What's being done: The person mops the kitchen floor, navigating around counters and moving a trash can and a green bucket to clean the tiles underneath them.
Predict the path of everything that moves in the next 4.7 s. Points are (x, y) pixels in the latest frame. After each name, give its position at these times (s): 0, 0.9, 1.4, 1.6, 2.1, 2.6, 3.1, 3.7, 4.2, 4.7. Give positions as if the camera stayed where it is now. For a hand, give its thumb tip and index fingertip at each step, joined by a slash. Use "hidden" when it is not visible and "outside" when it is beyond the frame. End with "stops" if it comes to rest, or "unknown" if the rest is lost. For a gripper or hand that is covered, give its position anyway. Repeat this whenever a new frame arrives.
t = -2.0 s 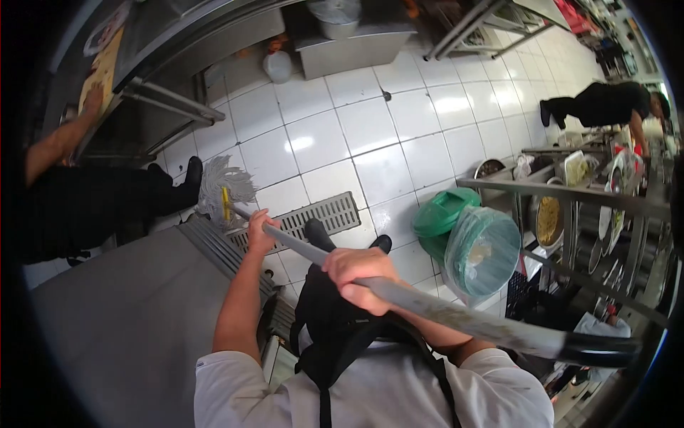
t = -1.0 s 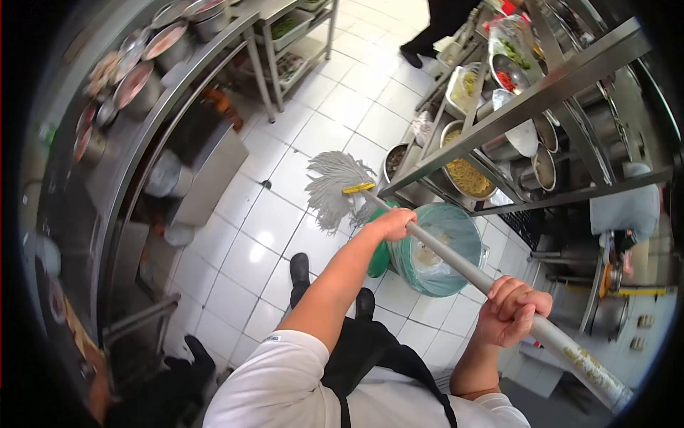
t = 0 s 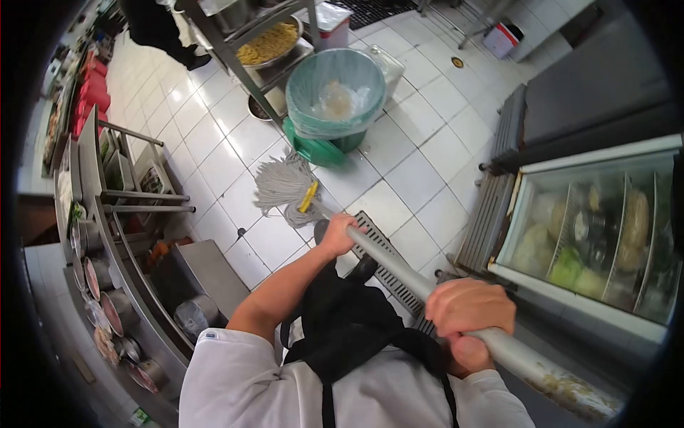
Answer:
gray string mop: (379, 254) (469, 273) (460, 272) (476, 229) (512, 113) (515, 42) outside outside outside outside
left hand: (366, 230)/(353, 233) (450, 251)/(444, 243) (432, 247)/(432, 245) (447, 211)/(445, 209) (480, 117)/(474, 115) (490, 65)/(488, 64) (492, 26)/(491, 26) outside outside (445, 3)/(441, 2)
right hand: (456, 346)/(444, 331) (531, 357)/(517, 352) (522, 361)/(520, 352) (544, 290)/(540, 287) (575, 105)/(569, 110) (570, 23)/(567, 25) outside outside outside outside

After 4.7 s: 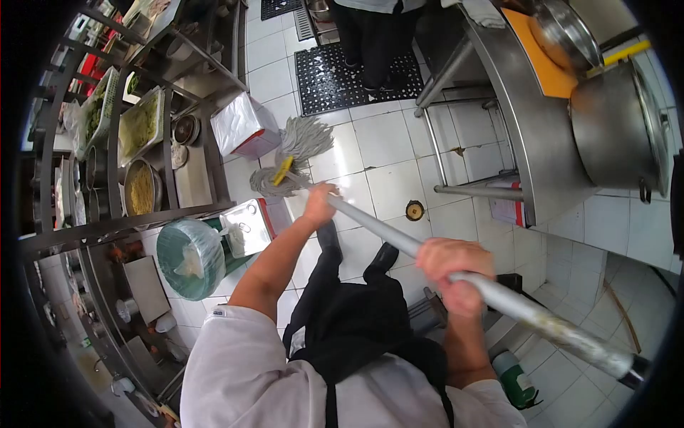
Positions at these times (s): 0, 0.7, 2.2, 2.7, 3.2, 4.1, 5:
gray string mop: (369, 221) (469, 265) (320, 275) (325, 317) (435, 329) (340, 339) (410, 405)
left hand: (341, 198)/(335, 193) (454, 249)/(449, 243) (340, 240)/(336, 238) (334, 271)/(328, 266) (412, 281)/(412, 272) (349, 290)/(337, 280) (414, 358)/(415, 352)
right hand: (451, 290)/(441, 278) (590, 374)/(581, 365) outside/(258, 410) outside outside outside outside

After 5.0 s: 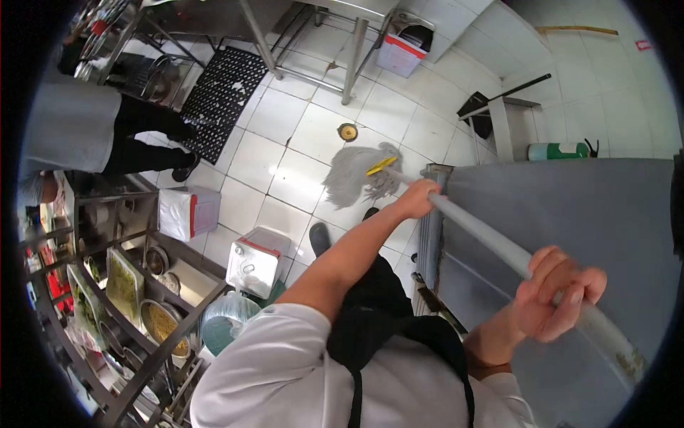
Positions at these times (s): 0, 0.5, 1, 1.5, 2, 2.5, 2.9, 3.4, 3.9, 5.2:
gray string mop: (465, 220) (459, 255) (463, 152) (461, 121) (420, 106) (394, 303) (346, 389) (342, 379) (336, 300) (303, 406)
left hand: (440, 201)/(436, 197) (440, 234)/(438, 227) (440, 137)/(435, 132) (432, 129)/(424, 123) (404, 119)/(402, 109) (379, 277)/(377, 264) (336, 364)/(339, 362) (338, 342)/(342, 341) (351, 244)/(354, 238) (313, 382)/(317, 391)
right hand: (581, 295)/(564, 285) (522, 362)/(515, 344) (509, 188)/(505, 194) (546, 125)/(530, 140) (465, 93)/(459, 101) (418, 421)/(409, 406) outside outside (329, 390)/(332, 378) outside/(280, 427)

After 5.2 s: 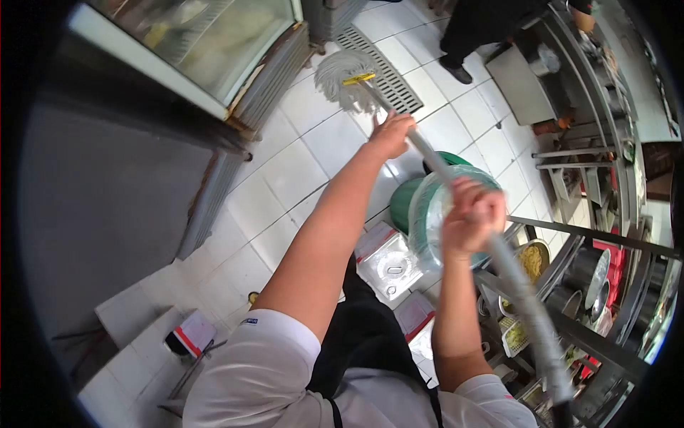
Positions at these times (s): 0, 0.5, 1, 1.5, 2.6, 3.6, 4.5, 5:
gray string mop: (431, 157) (343, 233) (177, 326) (139, 333) (162, 333) (159, 427) (196, 417) (191, 425)
left hand: (405, 144)/(410, 129) (351, 227)/(343, 212) (211, 293)/(207, 293) (173, 305)/(176, 306) (209, 307)/(209, 309) (175, 404)/(180, 409) (200, 383)/(206, 386) (195, 390)/(203, 398)
right hand: (484, 199)/(479, 206) (516, 238)/(491, 234) (97, 357)/(103, 348) unknown

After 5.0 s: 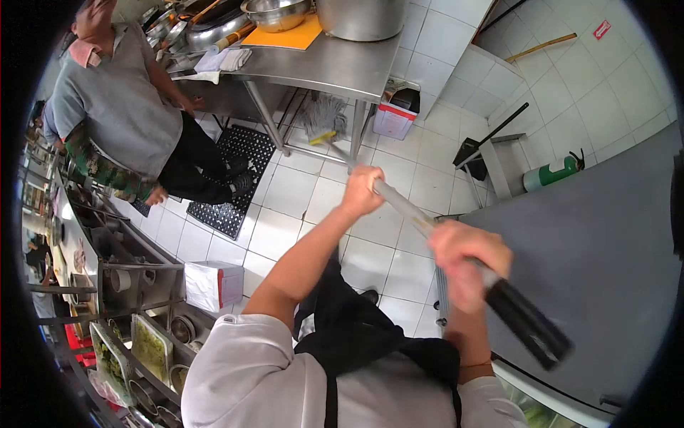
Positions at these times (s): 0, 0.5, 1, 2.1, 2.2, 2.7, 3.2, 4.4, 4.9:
gray string mop: (393, 198) (385, 173) (373, 172) (525, 208) (514, 185) (420, 70) (342, 18) (225, 100) (265, 50)
left hand: (392, 190)/(379, 185) (382, 165)/(371, 165) (373, 174)/(370, 161) (405, 277)/(395, 271) (396, 266)/(386, 263) (352, 259)/(344, 266) (346, 300)/(343, 317) (329, 313)/(335, 317) (322, 161)/(301, 150)
right hand: (459, 264)/(453, 261) (443, 214)/(445, 215) (423, 217)/(423, 219) (574, 241)/(561, 241) (582, 194)/(567, 202) outside outside outside outside

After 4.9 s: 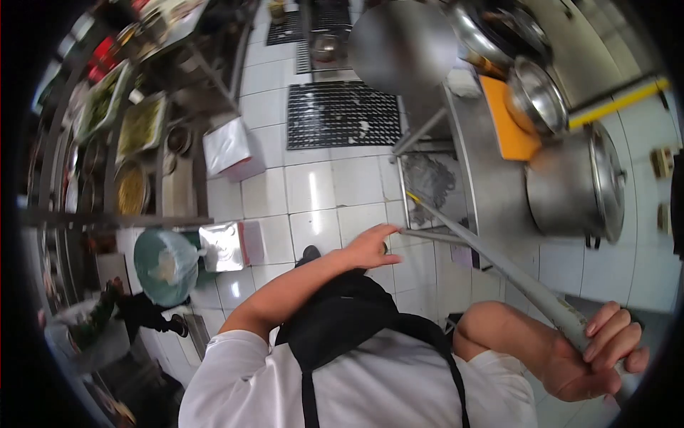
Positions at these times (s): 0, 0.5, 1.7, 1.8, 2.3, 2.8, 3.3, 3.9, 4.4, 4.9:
gray string mop: (497, 258) (483, 267) (464, 242) (462, 258) (485, 278) (407, 284) (450, 251) (441, 252) (450, 289) (489, 282)
left hand: (398, 259)/(400, 230) (474, 264)/(470, 254) (463, 249)/(458, 236) (460, 270)/(449, 255) (474, 272)/(473, 267) (424, 280)/(413, 276) (449, 239)/(451, 230) (443, 236)/(439, 225) (449, 294)/(435, 278) (475, 278)/(473, 269)
right hand: (612, 386)/(628, 357) (548, 376)/(543, 383) (492, 294)/(487, 311) (526, 373)/(510, 386) (569, 381)/(554, 381) outside (457, 315)/(451, 313) (436, 329)/(436, 329) outside (572, 393)/(560, 383)

